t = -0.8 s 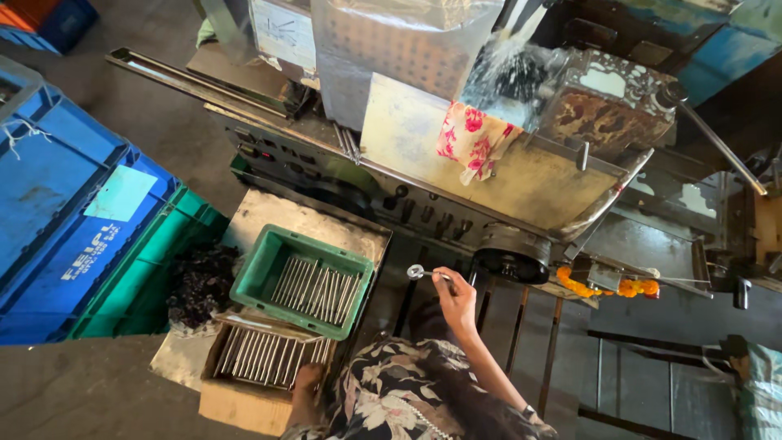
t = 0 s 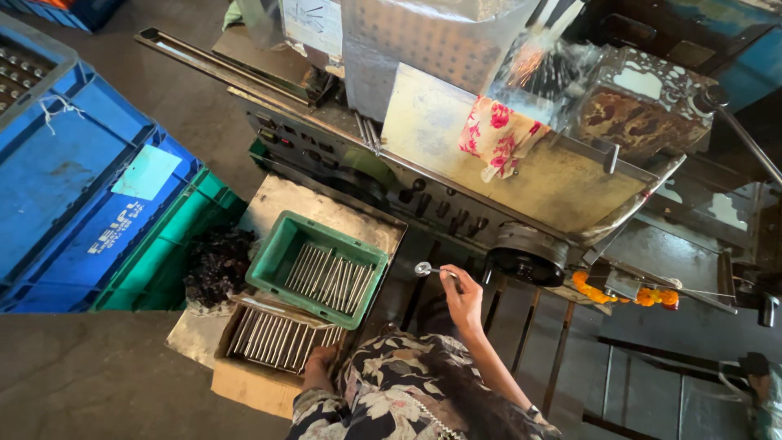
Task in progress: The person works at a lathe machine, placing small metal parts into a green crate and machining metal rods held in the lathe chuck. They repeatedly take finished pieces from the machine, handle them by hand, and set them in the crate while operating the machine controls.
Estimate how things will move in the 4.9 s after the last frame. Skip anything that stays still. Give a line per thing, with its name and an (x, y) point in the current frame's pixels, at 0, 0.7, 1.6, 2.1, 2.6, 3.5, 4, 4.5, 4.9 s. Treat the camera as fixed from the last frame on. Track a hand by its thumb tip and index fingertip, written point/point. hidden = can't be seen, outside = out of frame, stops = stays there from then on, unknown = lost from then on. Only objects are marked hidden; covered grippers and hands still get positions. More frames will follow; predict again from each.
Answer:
metal ring clamp with stem: (429, 269) (420, 273) (403, 238) (417, 248) (430, 238) (487, 211) (522, 165) hidden hidden
steel rod: hidden hidden (394, 279) (405, 253) (421, 246) (450, 227) (495, 191) (545, 120) (529, 93)
long metal tailstock lever: (748, 144) (748, 144) (748, 144) (748, 144) (748, 144) (748, 144) (748, 144) (748, 144) (744, 170)
left hand: (345, 335)/(340, 347) (321, 347)/(314, 358) (402, 245)/(401, 228) (427, 254)/(418, 242) (449, 236)/(439, 234) (479, 196)/(478, 199) (534, 159)/(528, 163) (574, 76)/(565, 84) (534, 47)/(515, 51)
right hand: (443, 273)/(443, 268) (434, 277)/(433, 272) (427, 246)/(424, 239) (444, 241)/(437, 260) (453, 249)/(458, 241) (486, 224)/(478, 230) (532, 189)/(522, 204) (683, 154)/(673, 143) outside/(776, 208)

